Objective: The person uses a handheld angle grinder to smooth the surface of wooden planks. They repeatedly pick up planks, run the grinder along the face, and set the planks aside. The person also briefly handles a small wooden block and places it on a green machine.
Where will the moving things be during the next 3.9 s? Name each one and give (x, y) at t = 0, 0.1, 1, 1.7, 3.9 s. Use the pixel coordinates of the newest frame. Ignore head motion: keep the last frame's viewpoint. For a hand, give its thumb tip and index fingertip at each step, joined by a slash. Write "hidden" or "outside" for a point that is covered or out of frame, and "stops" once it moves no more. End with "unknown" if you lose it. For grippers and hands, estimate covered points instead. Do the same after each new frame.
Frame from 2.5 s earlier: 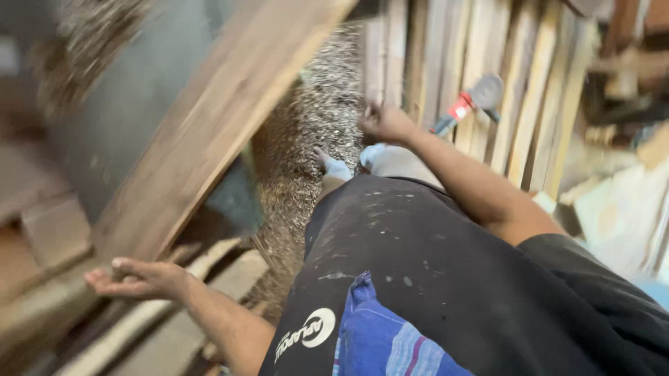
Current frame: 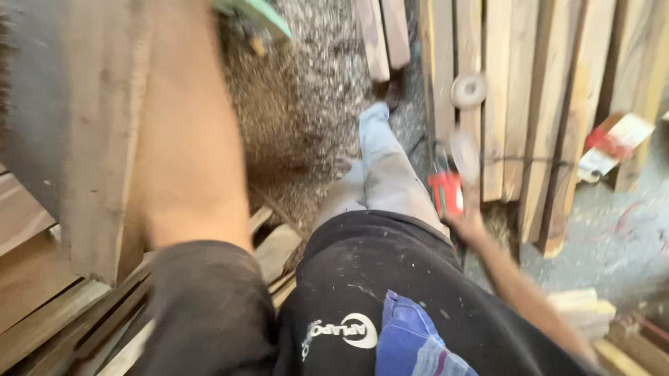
red and black angle grinder: (447, 191) (458, 218) (309, 184) (143, 296) outside
right hand: (433, 196)/(446, 184) (439, 211)/(451, 198) (354, 168)/(340, 184) (276, 245)/(226, 230) outside

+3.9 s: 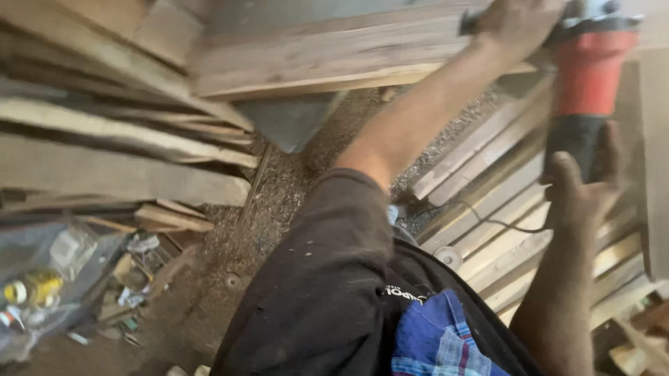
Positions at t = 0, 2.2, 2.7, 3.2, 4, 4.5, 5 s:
red and black angle grinder: (587, 75) outside (606, 67) (347, 73) (335, 76) (576, 109) (578, 106)
right hand: (558, 161)/(610, 125) outside (567, 156)/(613, 132) (357, 149)/(375, 110) (320, 157)/(350, 115) (512, 167)/(575, 142) (511, 164)/(576, 141)

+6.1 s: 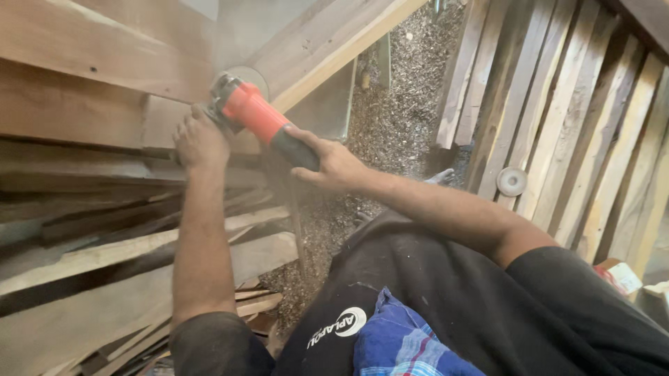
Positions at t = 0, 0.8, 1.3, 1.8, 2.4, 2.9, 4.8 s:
red and black angle grinder: (257, 115) outside outside outside (410, 27) (268, 110) outside
left hand: (221, 123)/(199, 108) outside outside outside (354, 3)/outside (219, 120)/(210, 105) unknown
right hand: (298, 174)/(291, 125) (497, 47)/outside outside outside (424, 99)/(446, 50) (312, 172)/(304, 123) outside

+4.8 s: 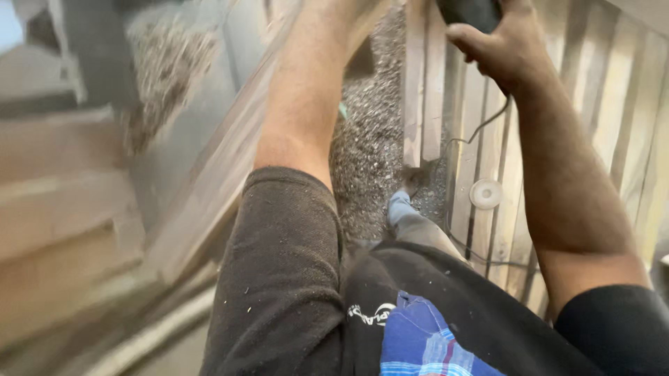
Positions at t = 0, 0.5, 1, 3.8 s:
red and black angle grinder: (468, 10) (331, 88) (201, 225) (243, 185)
right hand: (452, 39)/outside (376, 133)/(366, 91) (240, 277)/(215, 241) (288, 223)/(274, 181)

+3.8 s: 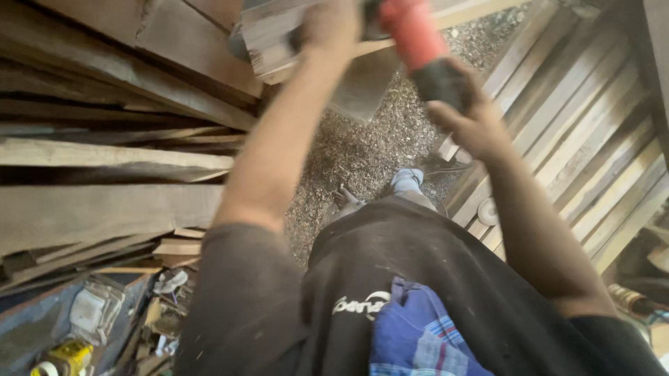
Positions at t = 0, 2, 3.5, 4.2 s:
red and black angle grinder: (415, 37) outside outside (282, 17)
right hand: (427, 108)/(447, 55) outside (536, 9)/outside (328, 74)/(325, 23)

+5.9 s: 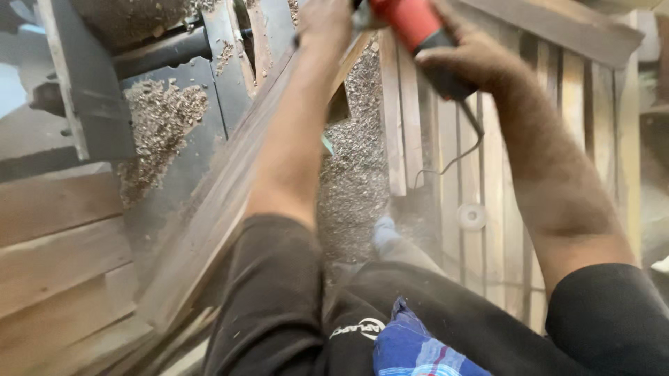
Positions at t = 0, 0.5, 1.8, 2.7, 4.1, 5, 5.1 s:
red and black angle grinder: (412, 21) (366, 70) (309, 158) (548, 128) (168, 285) (467, 32) (506, 15)
long wooden plank: (249, 157) (249, 157) (249, 157) (235, 126) (268, 117) stops
left hand: (344, 14)/(340, 9) (322, 69)/(320, 65) (228, 180)/(201, 171) (265, 104)/(246, 90) (201, 300)/(191, 286) (494, 72)/(469, 60) (523, 40)/(495, 22)
right hand: (426, 63)/(433, 1) (359, 96)/(354, 62) (311, 190)/(325, 134) (545, 156)/(531, 140) (183, 307)/(169, 262) (470, 56)/(466, 22) (504, 18)/outside

